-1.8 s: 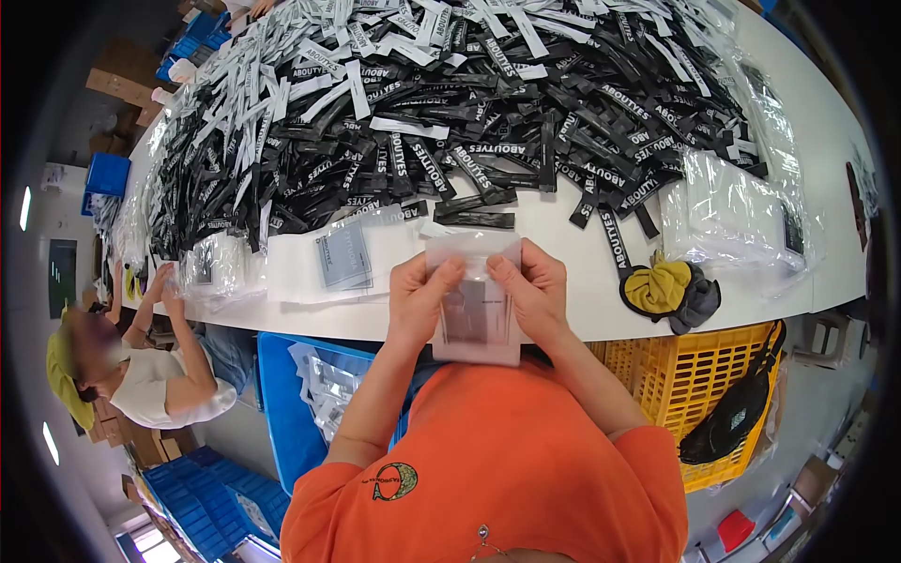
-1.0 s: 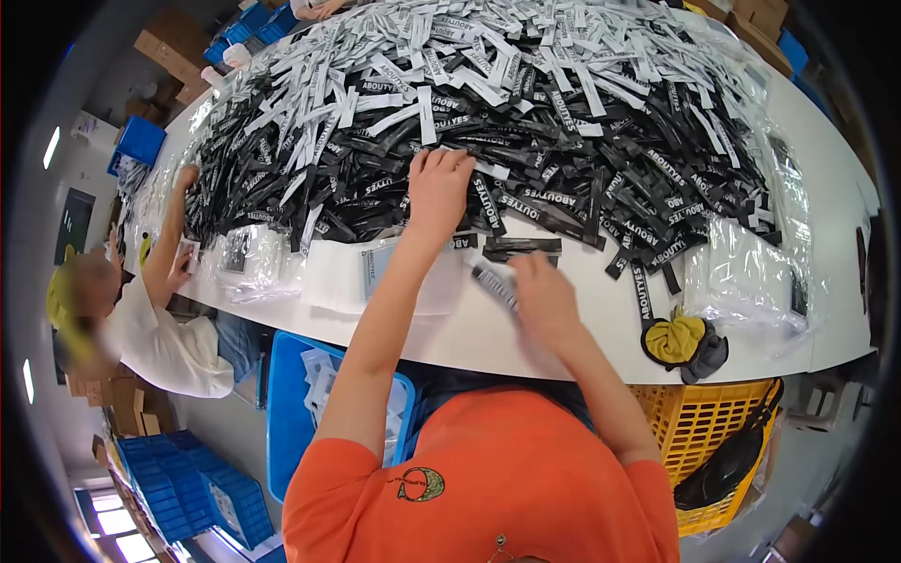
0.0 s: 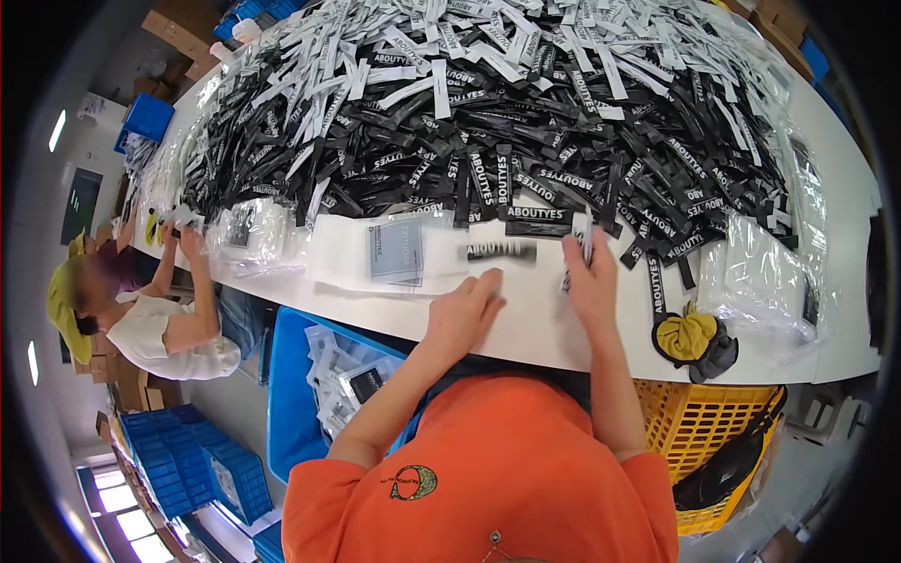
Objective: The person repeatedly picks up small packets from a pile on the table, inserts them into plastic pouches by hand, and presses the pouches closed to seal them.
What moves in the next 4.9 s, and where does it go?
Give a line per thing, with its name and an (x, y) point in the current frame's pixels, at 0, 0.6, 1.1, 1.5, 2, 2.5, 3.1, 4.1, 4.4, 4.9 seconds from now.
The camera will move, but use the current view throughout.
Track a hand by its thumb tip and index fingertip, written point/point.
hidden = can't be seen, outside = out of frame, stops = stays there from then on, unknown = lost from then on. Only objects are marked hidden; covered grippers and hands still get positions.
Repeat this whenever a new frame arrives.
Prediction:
frosted plastic pouch: (394, 253) (394, 253) (444, 272) (504, 307) (544, 340) (550, 351) (537, 326) (527, 295) (509, 317) (521, 315)
white stick packet: (580, 242) (560, 285) (552, 288) (566, 294) (599, 252) (589, 260) (589, 311) (560, 301) hidden hidden
white stick packet: (584, 236) (606, 246) stops
black stick packet: (500, 252) (558, 288) (545, 289) (557, 295) (583, 270) (594, 287) (586, 314) (550, 311) (542, 316) (549, 304)
left hand: (501, 301)/(492, 287) (539, 299)/(540, 285) (442, 240)/(438, 236) (521, 327)/(520, 293) (531, 280)/(524, 275) (546, 294)/(539, 295) (554, 352)/(579, 298) (538, 320)/(552, 251) (525, 286)/(523, 276) (533, 288)/(526, 284)
right hand: (566, 241)/(571, 243) (551, 260)/(544, 266) (528, 283)/(526, 258) (519, 314)/(535, 318) (539, 293)/(537, 258) (550, 294)/(565, 281) (568, 292)/(567, 292) (553, 315)/(551, 294) (574, 302)/(567, 292) (574, 316)/(582, 274)

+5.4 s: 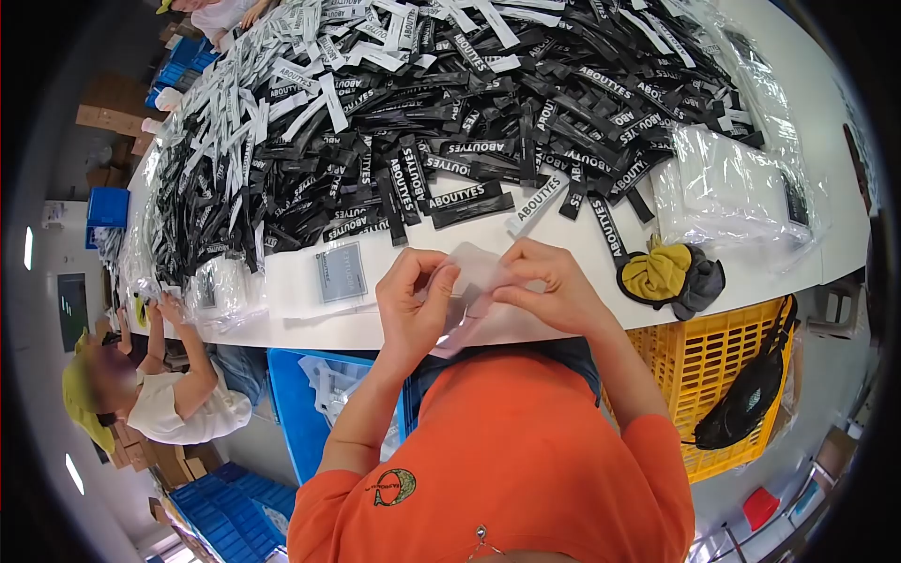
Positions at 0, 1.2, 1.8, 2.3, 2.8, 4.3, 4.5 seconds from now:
frosted plastic pouch: (339, 273) (339, 273) (339, 273) (339, 273) (343, 282) (440, 315) (446, 319)
white stick packet: (538, 203) (506, 222) (513, 273) (526, 253) (479, 286) (520, 231) (492, 299)
black stick packet: hidden hidden (453, 220) (527, 250) (465, 275) (500, 244) (477, 289)
left hand: (451, 266)/(446, 267) (358, 319)/(360, 299) (448, 244)/(445, 243) (364, 260)/(343, 237) (383, 288)/(365, 254) (430, 256)/(448, 230) (465, 326)/(481, 259)
right hand: (499, 295)/(495, 278) (512, 193)/(508, 189) (525, 269)/(519, 251) (501, 249)/(497, 241) (476, 287)/(448, 266) (472, 260)/(473, 256) (483, 284)/(472, 266)

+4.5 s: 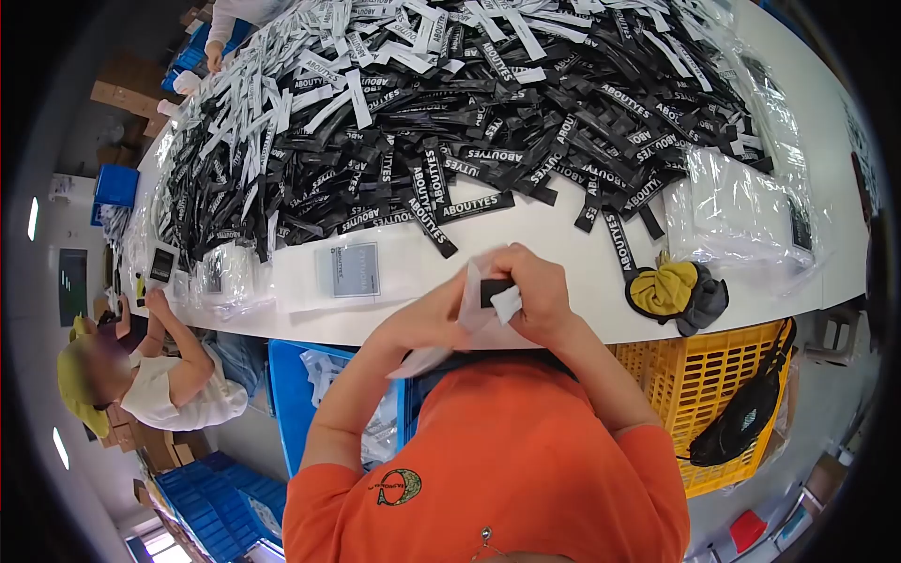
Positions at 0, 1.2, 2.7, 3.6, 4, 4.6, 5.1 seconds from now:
frosted plastic pouch: (458, 321) (474, 299) hidden hidden hidden hidden hidden
frosted plastic pouch: (352, 270) (352, 270) (352, 270) (338, 272) (386, 272) (471, 331) (488, 333)
black stick packet: (494, 291) (473, 311) hidden hidden hidden hidden hidden
white stick packet: hidden hidden (519, 93) (556, 270) (509, 282) (524, 261) (528, 246)
black stick packet: hidden hidden hidden (552, 274) (505, 275) (527, 245) (533, 223)
left hand: (481, 327)/(498, 263) (465, 264)/(465, 263) (387, 346)/(393, 321) (408, 271)/(387, 226) (374, 246)/(367, 241) (463, 298)/(458, 290) (446, 248)/(473, 243)
right hand: (499, 288)/(491, 268) (511, 279)/(512, 256) (529, 107)/(518, 92) (526, 251)/(526, 245) (484, 270)/(473, 247) (477, 287)/(480, 284) (505, 244)/(495, 254)

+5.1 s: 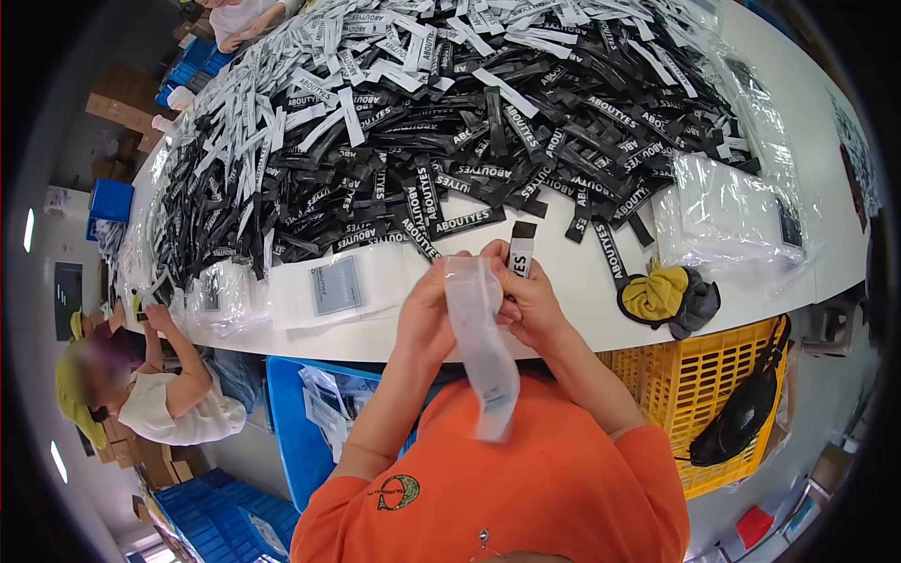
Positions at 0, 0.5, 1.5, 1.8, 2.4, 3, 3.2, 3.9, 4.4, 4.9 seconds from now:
frosted plastic pouch: (483, 345) (448, 298) (467, 308) (471, 309) (469, 329) hidden hidden hidden hidden hidden
frosted plastic pouch: (335, 286) (335, 286) (335, 286) (335, 286) (335, 286) (335, 286) (335, 286) (326, 304) (410, 340) (471, 315)
white stick packet: (520, 259) (529, 276) (477, 315) (477, 323) (479, 338) hidden hidden hidden hidden hidden
black stick packet: (524, 236) (537, 274) (472, 316) (468, 323) (462, 340) hidden hidden hidden hidden hidden
white stick packet: (505, 91) (505, 91) (505, 91) (505, 91) (505, 91) (505, 80) (549, 77) (575, 269) (500, 309) (522, 280)
black stick packet: hidden hidden hidden hidden hidden hidden (553, 108) (587, 272) (518, 305) (528, 288)
left hand: (440, 263)/(466, 258) (452, 318)/(451, 261) (471, 295)/(462, 269) (461, 281)/(457, 280) (448, 301)/(454, 303) (351, 358)/(351, 331) (370, 285)/(353, 251) (360, 256)/(341, 250) (429, 304)/(420, 291) (481, 343)/(480, 311)
right hand: (497, 258)/(488, 268) (527, 273)/(525, 258) (512, 292)/(505, 274) (514, 287)/(509, 260) (484, 303)/(488, 312) (524, 114)/(516, 84) (541, 126)/(552, 94) (553, 254)/(547, 246) (471, 303)/(472, 303) (480, 316)/(509, 312)

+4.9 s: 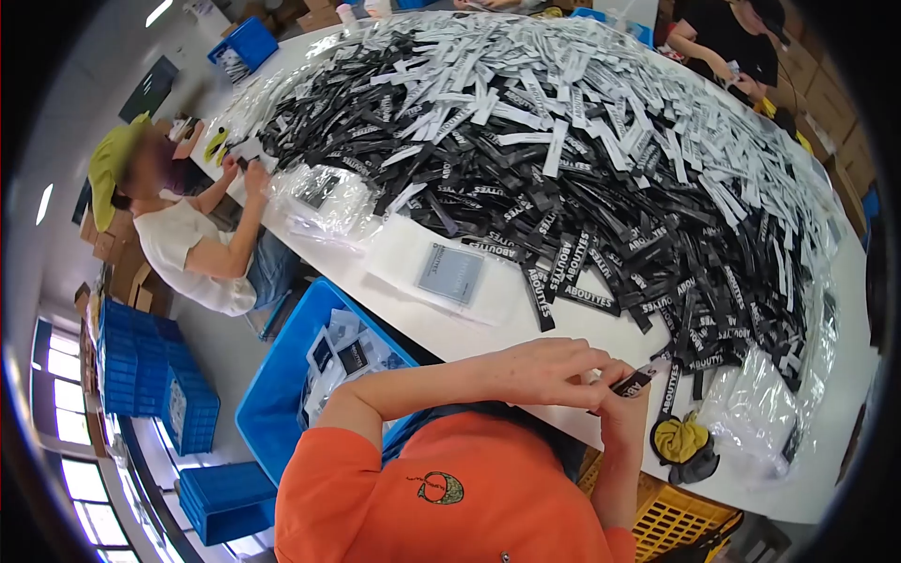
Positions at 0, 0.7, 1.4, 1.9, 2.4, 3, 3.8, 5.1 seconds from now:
frosted plastic pouch: (588, 380) (578, 426) (563, 358) (563, 356) (586, 357) (577, 384) (547, 385) hidden
white stick packet: (641, 377) (655, 357) (602, 377) (615, 367) (612, 370) (597, 392) (560, 394) hidden
black stick packet: (631, 384) (639, 368) (617, 363) (603, 359) (598, 373) (568, 391) (558, 404) hidden
bunch of white stick packets: hidden hidden hidden hidden hidden hidden (676, 158) (621, 122)
left hand: (583, 405)/(602, 382) (587, 333)/(596, 350) (542, 369)/(585, 333) (545, 369)/(584, 326) (563, 377)/(605, 329) (583, 353)/(584, 346) (545, 336)/(557, 332) (611, 116)/(602, 93)
right hand: (586, 383)/(604, 393) (622, 352)/(611, 364) (613, 372)/(614, 367) (631, 359)/(633, 353) (595, 386)/(610, 359) (632, 380)/(621, 353) (580, 360)/(576, 369) (724, 234)/(749, 197)

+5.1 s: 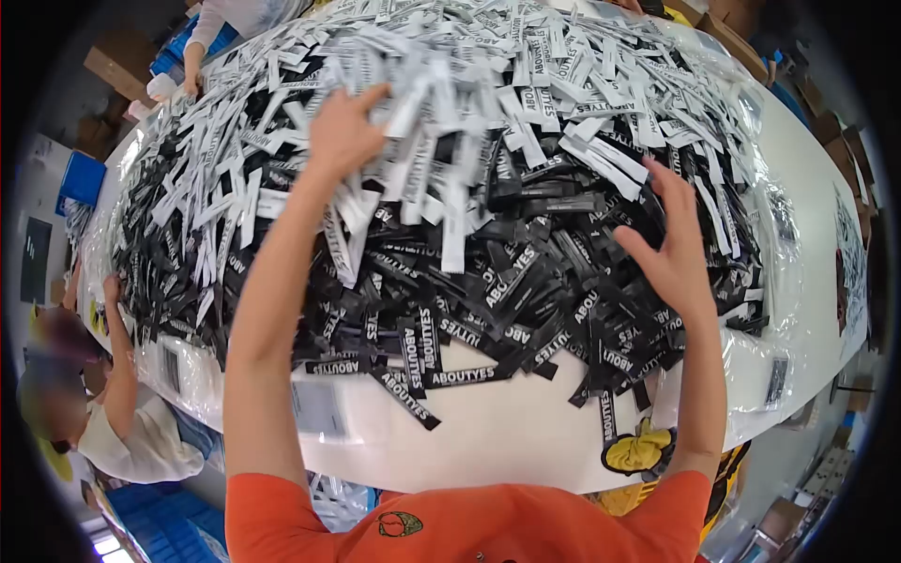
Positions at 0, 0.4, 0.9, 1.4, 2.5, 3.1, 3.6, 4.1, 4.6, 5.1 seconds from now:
frosted plastic pouch: (318, 407) (318, 407) (318, 407) (318, 407) (318, 407) (318, 407) (318, 407) (329, 418) (376, 463) (429, 509)
bunch of white stick packets: (415, 120) (615, 194) (585, 239) (564, 299) (559, 315) stops
black stick packet: hidden hidden hidden hidden (479, 402) (508, 429) (501, 443) (493, 456) (486, 487) (484, 485)
white stick packet: hidden hidden hidden hidden (453, 398) (413, 399) (451, 426) (489, 450) (473, 474) (472, 477)
left hand: (401, 116)/(382, 85) (617, 248)/(628, 201) (512, 255)/(526, 221) (532, 345)/(521, 295) (447, 413)/(448, 404) (342, 419)/(331, 400) (341, 417)/(327, 382) (362, 415)/(342, 384) (368, 448)/(358, 443) (430, 502)/(435, 502)
right hand: (622, 232)/(652, 160) (609, 348)/(639, 287) (609, 377)/(631, 336) (579, 368)/(588, 337) (502, 430)/(501, 417) (493, 444)/(494, 441) (421, 415)/(418, 408) (469, 460)/(478, 455) (461, 485)/(456, 477) (448, 502)/(456, 502)

